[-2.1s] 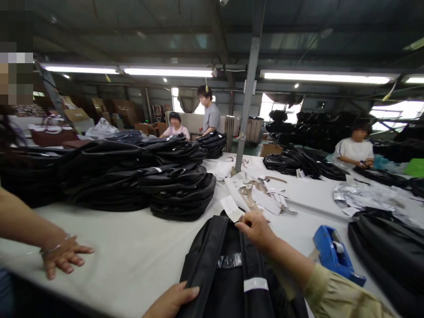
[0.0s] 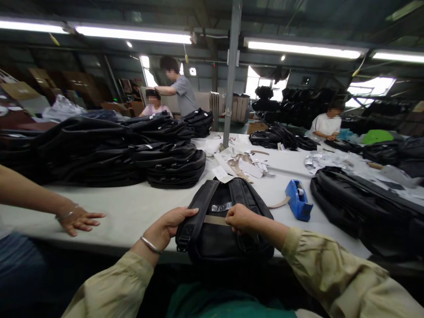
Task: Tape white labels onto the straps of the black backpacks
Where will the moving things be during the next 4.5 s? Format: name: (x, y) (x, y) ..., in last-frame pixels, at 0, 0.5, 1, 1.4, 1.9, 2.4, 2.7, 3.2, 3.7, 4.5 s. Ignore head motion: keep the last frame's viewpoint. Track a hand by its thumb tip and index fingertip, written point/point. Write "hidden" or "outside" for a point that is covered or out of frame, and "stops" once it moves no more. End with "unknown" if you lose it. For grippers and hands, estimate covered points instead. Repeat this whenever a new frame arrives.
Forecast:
black backpack: (227, 221) (226, 221) (228, 219) (225, 220) (222, 222) (219, 222) (217, 222) (218, 223) (218, 224) (223, 222)
white paper label strip with brown back: (217, 220) (216, 227) (203, 217) (206, 219) (195, 212) (191, 211) (195, 213) (197, 213) (199, 217) (197, 212)
right hand: (228, 223)/(227, 226) (208, 216)/(206, 216) (202, 210)/(211, 215) (206, 220)/(209, 218) (199, 209)/(197, 206) (186, 207)/(189, 205) (187, 205)/(185, 199) (191, 211)/(191, 209) (191, 211)/(190, 213) (193, 216)/(192, 214)

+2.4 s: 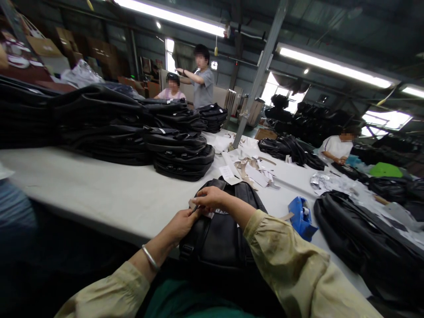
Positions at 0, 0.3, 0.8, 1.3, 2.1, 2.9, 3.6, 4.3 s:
black backpack: (223, 225) (221, 224) (221, 226) (221, 227) (226, 226) (230, 225) (229, 225) (233, 226)
white paper label strip with brown back: (197, 208) (200, 210) (202, 211) (203, 215) (202, 210) (204, 210) (210, 211) (208, 212)
right hand: (192, 202)/(195, 200) (194, 201)/(192, 194) (197, 207)/(197, 205) (196, 207)/(195, 209) (197, 213)/(196, 211) (209, 211)/(212, 222) (216, 214)/(220, 218) (208, 214)/(213, 213)

